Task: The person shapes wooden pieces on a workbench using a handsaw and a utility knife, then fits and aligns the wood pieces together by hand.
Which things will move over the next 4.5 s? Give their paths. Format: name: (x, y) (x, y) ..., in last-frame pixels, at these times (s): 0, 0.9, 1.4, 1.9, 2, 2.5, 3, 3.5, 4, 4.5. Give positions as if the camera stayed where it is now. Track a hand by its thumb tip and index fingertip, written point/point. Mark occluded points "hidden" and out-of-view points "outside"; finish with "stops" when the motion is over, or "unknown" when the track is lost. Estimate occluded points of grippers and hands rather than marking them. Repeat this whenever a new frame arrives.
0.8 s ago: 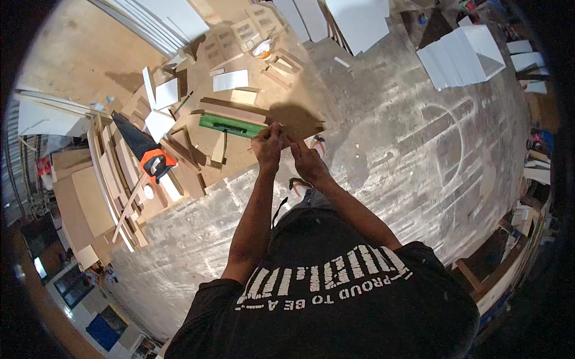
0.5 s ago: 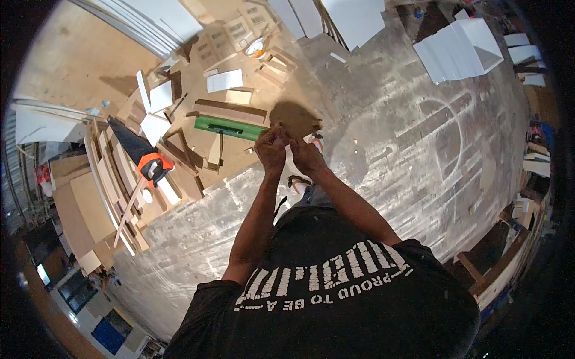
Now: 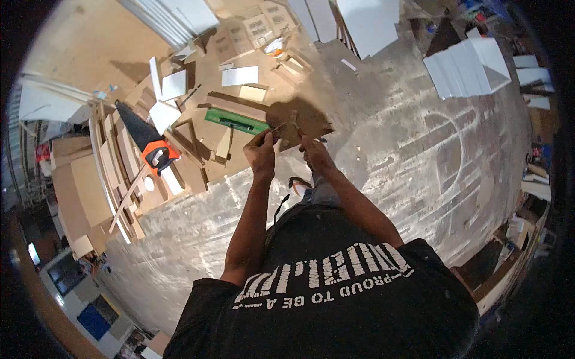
red utility knife: (299, 132) (279, 169) (275, 183) (291, 117) (290, 110) (298, 112) stops
small thin wood strip: (276, 128) (250, 192) (247, 205) (231, 173) (227, 162) (230, 134) (228, 131) (224, 131) hidden hidden
left hand: (270, 132)/(270, 129) (241, 200)/(240, 187) (242, 207)/(242, 201) (234, 171)/(230, 162) (228, 162)/(229, 155) (225, 132)/(227, 133) (228, 143)/(220, 139) (221, 140)/(219, 141) (209, 143)/(211, 136) (228, 146)/(219, 136)
right hand: (300, 143)/(298, 142) (260, 197)/(262, 187) (263, 207)/(265, 194) (301, 129)/(297, 114) (300, 123)/(295, 104) (239, 137)/(235, 128) (232, 133)/(234, 129) (225, 136)/(227, 134) (224, 138)/(226, 134) (235, 135)/(233, 127)

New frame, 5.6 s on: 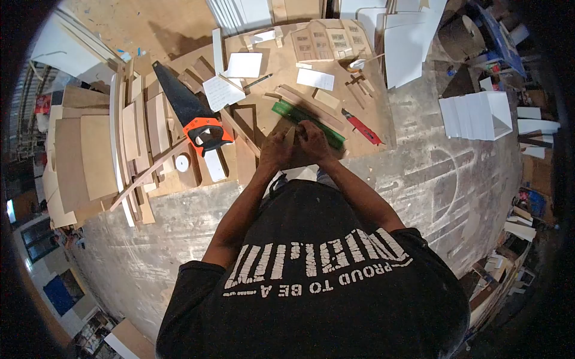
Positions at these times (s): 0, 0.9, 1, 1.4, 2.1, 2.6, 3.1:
left hand: (291, 148)/(283, 137) (291, 147)/(282, 138) (291, 147)/(282, 138) (290, 146)/(283, 138) (281, 133)/(276, 127) (266, 165)/(258, 160) (274, 166)/(278, 169)
right hand: (300, 135)/(300, 125) (299, 133)/(301, 121) (299, 133)/(301, 120) (299, 132)/(301, 120) (302, 137)/(302, 123) (300, 137)/(300, 123) (295, 149)/(284, 137)

